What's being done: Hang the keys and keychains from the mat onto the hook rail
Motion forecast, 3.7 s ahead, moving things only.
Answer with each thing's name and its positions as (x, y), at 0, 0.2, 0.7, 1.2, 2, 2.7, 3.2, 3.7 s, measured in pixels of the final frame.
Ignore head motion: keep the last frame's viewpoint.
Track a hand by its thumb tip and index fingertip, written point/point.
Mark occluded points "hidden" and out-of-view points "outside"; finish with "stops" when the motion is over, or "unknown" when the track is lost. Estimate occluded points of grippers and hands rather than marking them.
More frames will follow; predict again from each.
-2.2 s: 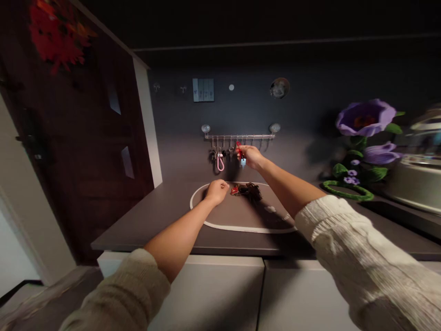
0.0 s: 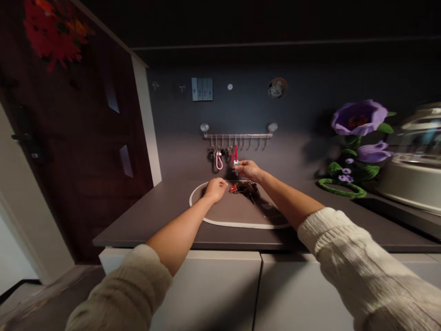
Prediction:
brown and gold keychain with keys: (235, 188) (235, 188) (235, 188) (236, 185) (247, 174) (241, 165) (241, 163) (238, 163)
left hand: (226, 185)/(228, 187) (226, 185)/(227, 187) (226, 184)/(228, 186) (226, 184)/(228, 186) (232, 181)/(234, 183) (237, 179)/(234, 180) (233, 179)/(233, 179) (223, 166)/(224, 169)
right hand: (233, 168)/(234, 166) (232, 171)/(235, 169) (234, 182)/(237, 179) (235, 181)/(239, 183) (244, 162)/(244, 165) (244, 153)/(243, 155) (247, 152)/(249, 152) (248, 155)/(249, 156)

